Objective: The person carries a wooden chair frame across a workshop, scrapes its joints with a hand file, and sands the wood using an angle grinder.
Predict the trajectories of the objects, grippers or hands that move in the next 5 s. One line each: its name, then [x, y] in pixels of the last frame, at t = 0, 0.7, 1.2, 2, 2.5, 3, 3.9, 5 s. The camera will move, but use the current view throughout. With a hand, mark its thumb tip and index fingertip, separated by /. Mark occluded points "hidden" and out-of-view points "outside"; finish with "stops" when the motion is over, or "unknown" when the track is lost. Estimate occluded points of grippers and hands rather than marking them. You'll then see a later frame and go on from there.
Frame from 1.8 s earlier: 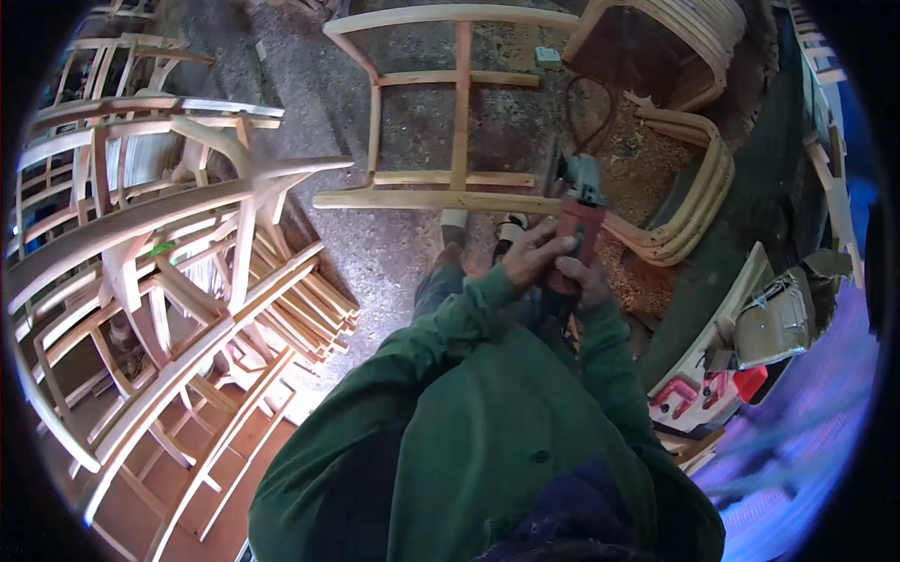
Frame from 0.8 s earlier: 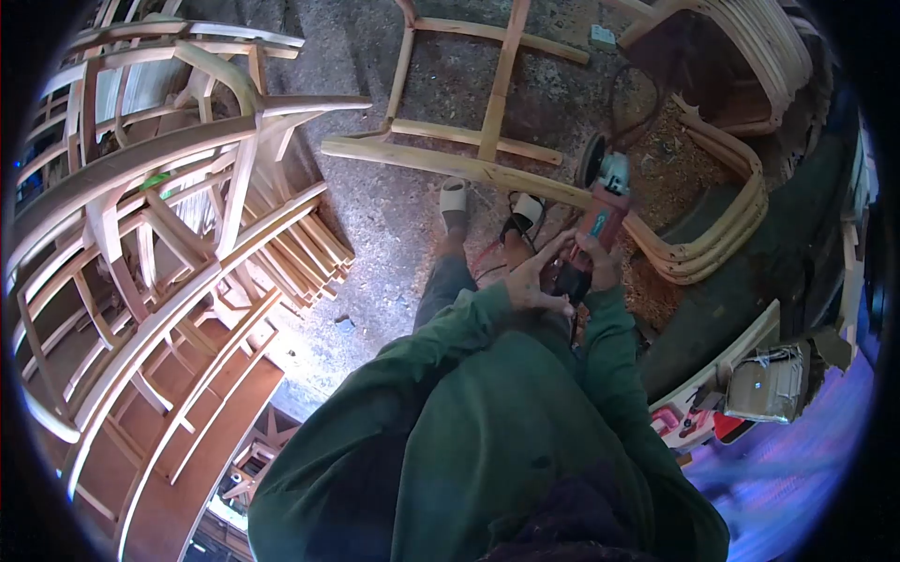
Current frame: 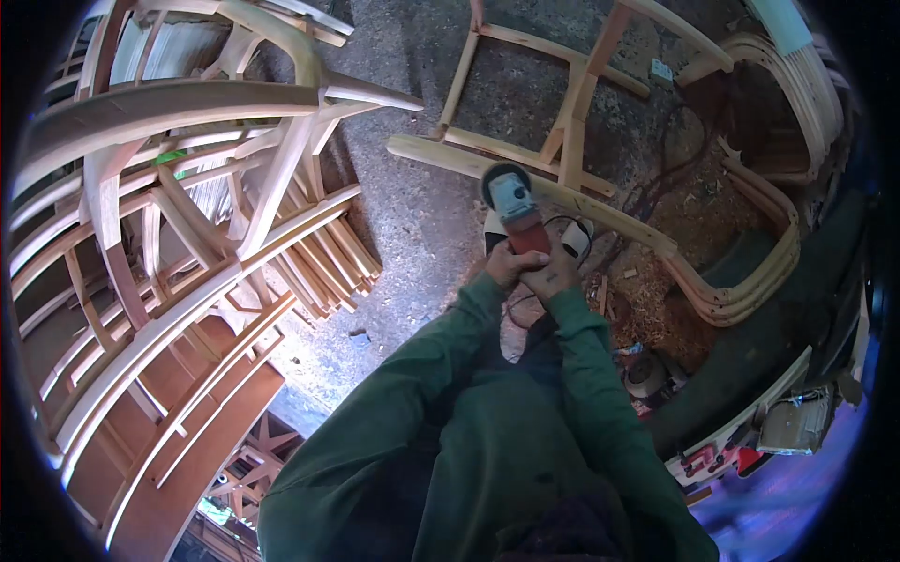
red angle grinder: [523, 225] [522, 218] [581, 249] [642, 274] [675, 293] [636, 270] [638, 229] [702, 230]
wooden chair frame: [582, 98] [582, 98] [582, 98] [582, 98] [582, 98] [582, 98] [582, 98] [569, 124]
left hand: [542, 257]/[543, 238] [542, 246]/[542, 230] [599, 280]/[597, 262] [654, 305]/[652, 290] [681, 324]/[675, 307] [647, 301]/[643, 284] [627, 267]/[630, 254] [465, 159]/[453, 175]
right hand: [524, 267]/[543, 239] [527, 258]/[547, 225] [577, 286]/[602, 254] [632, 304]/[651, 285] [648, 314]/[663, 308] [626, 299]/[643, 282] [634, 271]/[649, 245] [712, 252]/[710, 249]

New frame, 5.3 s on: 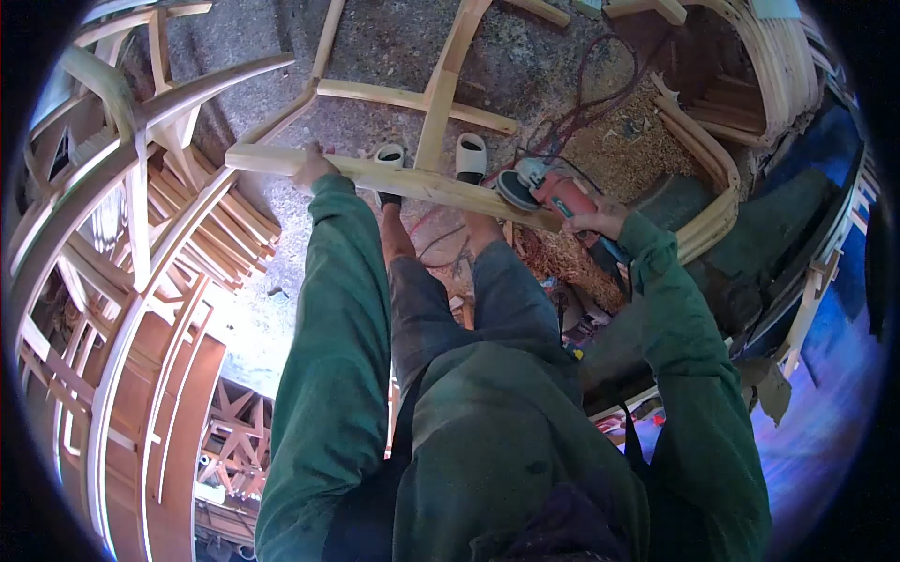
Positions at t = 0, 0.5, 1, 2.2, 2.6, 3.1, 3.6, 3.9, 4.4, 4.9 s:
red angle grinder: [560, 194] [578, 214] [596, 221] [597, 222] [608, 221] [562, 204] [533, 203] [583, 235] stops
left hand: [314, 143]/[306, 155] [313, 144]/[305, 160] [314, 143]/[308, 153] [312, 144]/[300, 158] [309, 146]/[305, 153] [310, 147]/[306, 153] [308, 154]/[305, 161] [308, 162]/[307, 167] stops
right hand: [570, 226]/[571, 218] [589, 240]/[591, 235] [602, 249]/[604, 247] [605, 250]/[608, 247] [612, 248]/[616, 243] [569, 232]/[573, 226] [545, 237]/[550, 222] [589, 266]/[592, 255] [583, 272]/[593, 252] [578, 271]/[588, 253]

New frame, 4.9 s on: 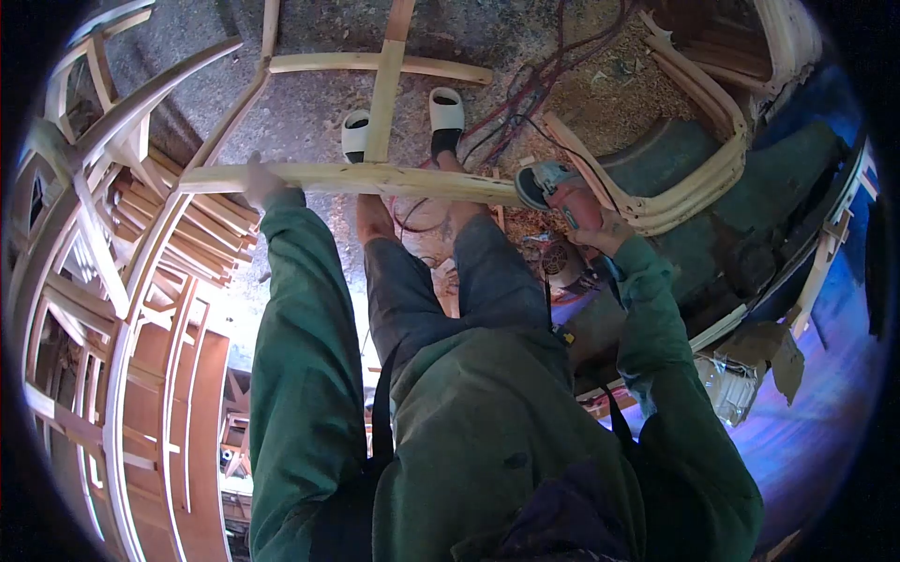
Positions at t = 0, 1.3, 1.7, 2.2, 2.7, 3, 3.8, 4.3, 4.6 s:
red angle grinder: [571, 198] [518, 179] [547, 188] [450, 186] [413, 184] [426, 191] [452, 121] [436, 97] [427, 102]
wooden chair frame: [394, 42] [391, 43] [387, 46] [379, 48] [370, 48] [363, 53] [378, 39] [391, 26] [392, 26]
left hand: [256, 155]/[259, 158] [254, 153]/[260, 160] [245, 158]/[254, 164] [224, 179]/[254, 167] [224, 182]/[256, 166] [224, 186]/[257, 164] [246, 144]/[258, 150] [244, 135]/[254, 143] [244, 137]/[256, 143]
right hand: [571, 239]/[582, 215] [532, 213]/[540, 208] [550, 225]/[558, 211] [461, 232]/[469, 200] [425, 234]/[434, 207] [437, 237]/[450, 210] [469, 166]/[475, 113] [458, 137]/[462, 98] [451, 139]/[454, 98]

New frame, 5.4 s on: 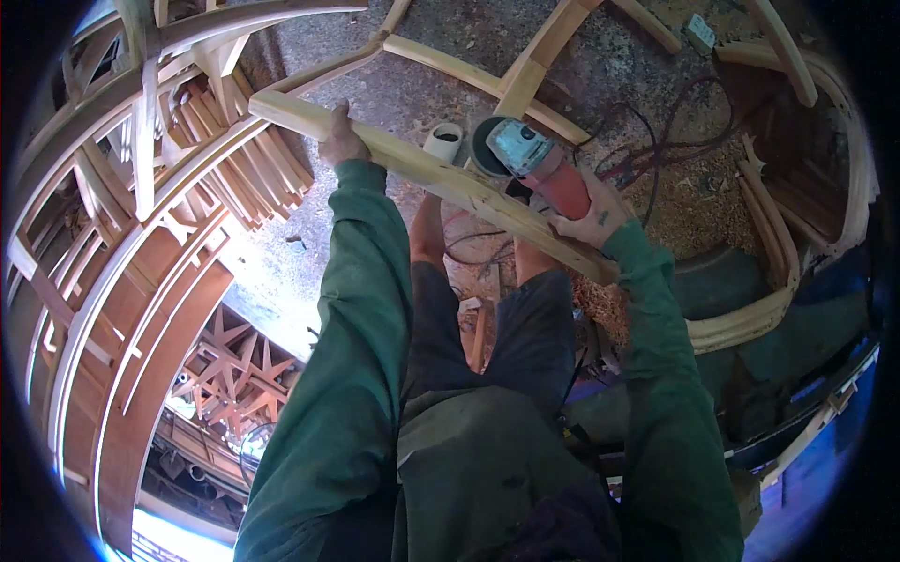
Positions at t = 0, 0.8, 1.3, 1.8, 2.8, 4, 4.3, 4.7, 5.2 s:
red angle grinder: [546, 170] [543, 171] [557, 174] [573, 110] [559, 144] [530, 163] [556, 155] [568, 94] [563, 177]
right hand: [560, 220]/[570, 165] [558, 222]/[570, 172] [568, 222]/[580, 172] [581, 157]/[602, 117] [569, 194]/[589, 144] [541, 219]/[566, 167] [558, 207]/[581, 161] [569, 150]/[595, 109] [568, 228]/[593, 175]

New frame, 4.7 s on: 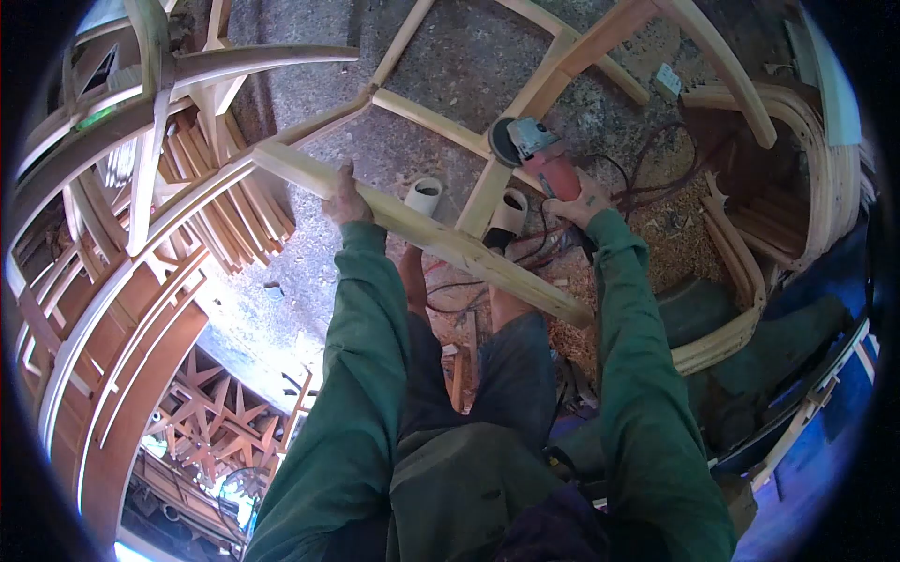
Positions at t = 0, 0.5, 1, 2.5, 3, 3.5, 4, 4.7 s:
red angle grinder: [548, 159] [544, 235] [539, 252] [492, 289] [490, 313] [482, 320] [461, 305] [476, 316]
wooden chair frame: [520, 115] [517, 131] [514, 130] [493, 134] [491, 144] [491, 155] [487, 156] [481, 159]
left hand: [346, 170]/[347, 163] [347, 163]/[349, 174] [308, 139]/[291, 161] [307, 151]/[288, 165] [305, 170]/[291, 178] [303, 181]/[296, 182] stops
right hand: [549, 211]/[571, 170] [549, 281]/[570, 232] [545, 305]/[547, 261] [494, 337]/[508, 313] [480, 362]/[500, 329] [467, 364]/[489, 342] [453, 354]/[471, 332] [468, 355]/[481, 331]

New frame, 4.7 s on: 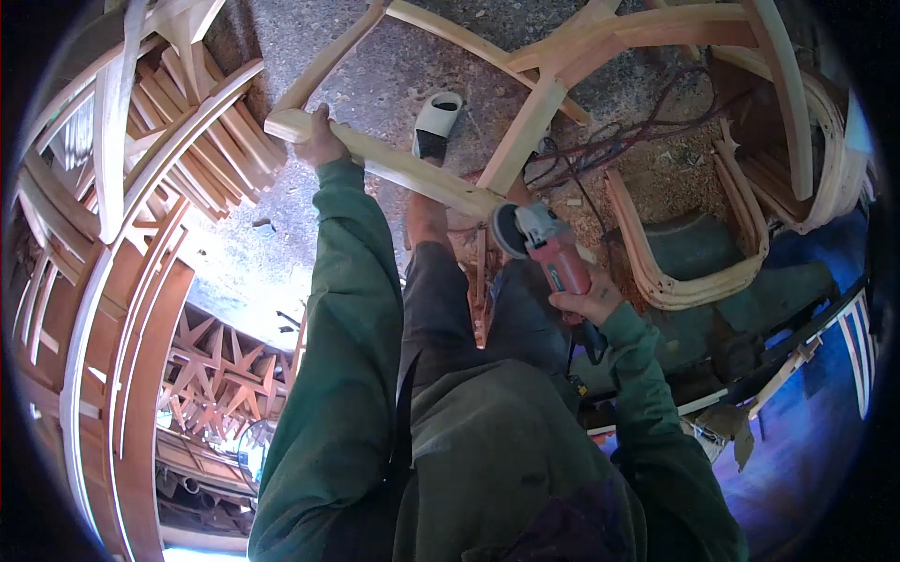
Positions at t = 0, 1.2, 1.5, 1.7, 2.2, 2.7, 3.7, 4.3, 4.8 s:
red angle grinder: [557, 254] [519, 228] [491, 211] [504, 224] [528, 242] [555, 260] [522, 242] [622, 298] [668, 266]
wooden chair frame: [551, 83] [550, 83] [550, 83] [547, 84] [546, 85] [547, 86] [547, 87] [557, 85] [593, 57]
left hand: [323, 108]/[315, 112] [322, 111]/[315, 114] [321, 110]/[318, 115] [320, 112]/[318, 117] [319, 114]/[321, 119] [321, 112]/[314, 118] [283, 124]/[313, 119] [296, 112]/[310, 105] [328, 73]/[318, 82]
right hand: [555, 298]/[559, 269] [523, 282]/[525, 252] [497, 266]/[502, 236] [503, 277]/[509, 249] [526, 290]/[532, 260] [553, 305]/[563, 273] [521, 291]/[528, 266] [614, 319]/[619, 302] [653, 305]/[660, 275]

